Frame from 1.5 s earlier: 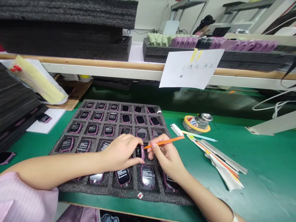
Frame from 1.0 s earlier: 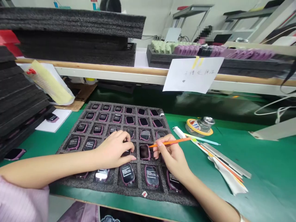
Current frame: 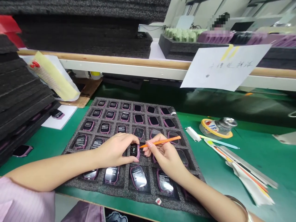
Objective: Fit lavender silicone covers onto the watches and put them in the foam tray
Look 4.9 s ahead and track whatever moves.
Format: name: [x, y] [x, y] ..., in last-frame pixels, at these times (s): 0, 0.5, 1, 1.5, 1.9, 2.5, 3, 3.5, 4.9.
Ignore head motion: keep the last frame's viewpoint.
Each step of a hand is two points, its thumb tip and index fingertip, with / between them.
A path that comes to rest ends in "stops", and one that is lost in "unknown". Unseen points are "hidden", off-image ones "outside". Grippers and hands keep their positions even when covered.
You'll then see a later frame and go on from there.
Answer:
orange pry stick: [160, 142] [166, 144] [165, 169] [166, 172] [167, 174] [210, 177] [204, 180] [202, 183] [247, 190]
purple smartwatch: [139, 177] [139, 182] [133, 180] [135, 182] [136, 184] hidden hidden hidden [142, 179]
purple smartwatch: [165, 182] [165, 182] hidden hidden hidden [163, 181] [157, 179] [159, 182] hidden
left hand: [137, 160]/[138, 145] [147, 193]/[142, 175] [137, 191]/[138, 181] [138, 191]/[134, 178] [140, 193]/[137, 177] [186, 212]/[174, 176] [168, 198]/[165, 186] [167, 199]/[163, 177] [198, 205]/[194, 186]
right hand: [147, 142]/[148, 145] [152, 143]/[151, 146] [150, 170]/[148, 174] [149, 172]/[149, 177] [149, 174]/[150, 180] [188, 169]/[182, 169] [185, 174]/[179, 178] [178, 177]/[176, 184] [227, 178]/[213, 182]

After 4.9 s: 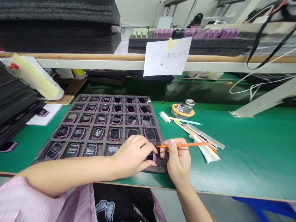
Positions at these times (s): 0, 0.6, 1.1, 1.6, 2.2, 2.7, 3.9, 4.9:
orange pry stick: [183, 145] [180, 148] [186, 150] [160, 107] [118, 91] hidden [106, 90] [106, 91]
left hand: [157, 165]/[155, 152] [154, 171]/[154, 144] [104, 105]/[106, 102] [113, 105]/[113, 103] [108, 105]/[108, 101] [108, 105]/[106, 95] [96, 104]/[96, 102] [91, 103]/[89, 102]
right hand: [171, 139]/[166, 146] [166, 142]/[163, 150] [166, 145]/[164, 151] [148, 107]/[153, 119] [108, 89]/[110, 89] unknown

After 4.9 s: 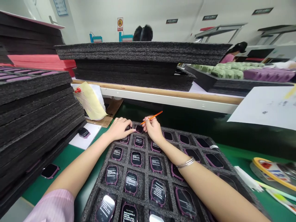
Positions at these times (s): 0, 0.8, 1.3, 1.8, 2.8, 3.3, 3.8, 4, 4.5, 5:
orange pry stick: [152, 118] [138, 119] [138, 118] [140, 118] [135, 127] [132, 124] [151, 122] [151, 123] [155, 126] [152, 130]
purple smartwatch: [124, 139] hidden hidden [125, 135] [119, 138] [121, 133] hidden hidden hidden hidden
purple smartwatch: [139, 142] [139, 142] [139, 142] [139, 142] hidden hidden hidden [135, 132] [135, 141] [137, 140]
left hand: [136, 130]/[131, 128] [128, 131]/[124, 121] [128, 130]/[122, 123] [135, 140]/[130, 141] [123, 143]/[122, 133] [122, 138]/[122, 128] [135, 136]/[140, 134] [140, 137]/[141, 135] [143, 145]/[142, 143] [140, 146]/[140, 131]
right hand: [141, 118]/[141, 117] [128, 118]/[128, 117] [128, 118]/[128, 116] [129, 116]/[130, 115] [125, 129]/[124, 127] [123, 125]/[124, 125] [145, 122]/[145, 125] [145, 122]/[145, 125] [144, 124]/[143, 122] [142, 129]/[141, 128]

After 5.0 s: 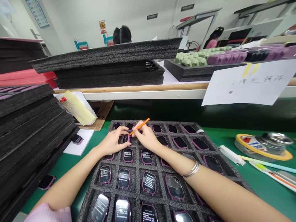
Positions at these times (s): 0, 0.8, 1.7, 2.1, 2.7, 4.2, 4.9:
orange pry stick: [139, 127] [159, 124] [161, 127] [157, 128] [158, 126] [163, 142] [138, 141]
left hand: [130, 144]/[129, 130] [138, 142]/[139, 136] [149, 150]/[146, 143] [148, 148]/[143, 133] [156, 159]/[152, 156] [136, 161]/[132, 156] [131, 166]/[125, 150]
right hand: [130, 128]/[130, 126] [147, 123]/[146, 122] [150, 127]/[151, 131] [146, 128]/[145, 130] [147, 126]/[146, 126] [150, 143]/[155, 147] [127, 143]/[133, 146]

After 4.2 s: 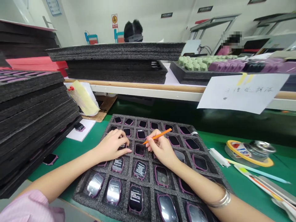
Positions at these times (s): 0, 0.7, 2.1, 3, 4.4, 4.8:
orange pry stick: [158, 136] [135, 133] [121, 132] [118, 143] [142, 142] [139, 153]
left hand: [131, 151]/[128, 146] [125, 154]/[122, 141] [110, 151]/[109, 137] [104, 170]/[106, 164] [123, 176]/[126, 167] [121, 174]/[124, 167]
right hand: [145, 136]/[150, 140] [125, 133]/[130, 137] [109, 133]/[114, 137] [107, 144]/[112, 147] [129, 143]/[132, 145] [126, 155]/[131, 157]

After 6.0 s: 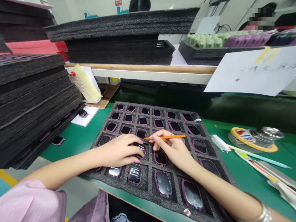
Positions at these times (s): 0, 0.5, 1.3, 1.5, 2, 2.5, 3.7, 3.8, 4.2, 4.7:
orange pry stick: [165, 137] [164, 140] [163, 142] [162, 143] [161, 164] [160, 165] [132, 159] [132, 159] [131, 155] [113, 156]
purple smartwatch: [135, 173] [135, 173] [135, 173] [136, 171] [133, 172] [132, 174] [129, 182] stops
left hand: [138, 161]/[141, 156] [140, 158]/[142, 149] [144, 163]/[142, 147] [149, 193]/[145, 176] [138, 189]/[137, 177] [141, 197]/[132, 167] [116, 185]/[113, 162] [116, 184]/[113, 161] [106, 177]/[104, 165] [95, 174]/[97, 164]
right hand: [152, 135]/[152, 139] [153, 138]/[152, 142] [150, 142]/[150, 145] [151, 142]/[151, 146] [147, 163]/[149, 169] [145, 165]/[148, 171] [119, 159]/[123, 164] [118, 160]/[123, 165] [117, 155]/[123, 159] [100, 157]/[103, 159]

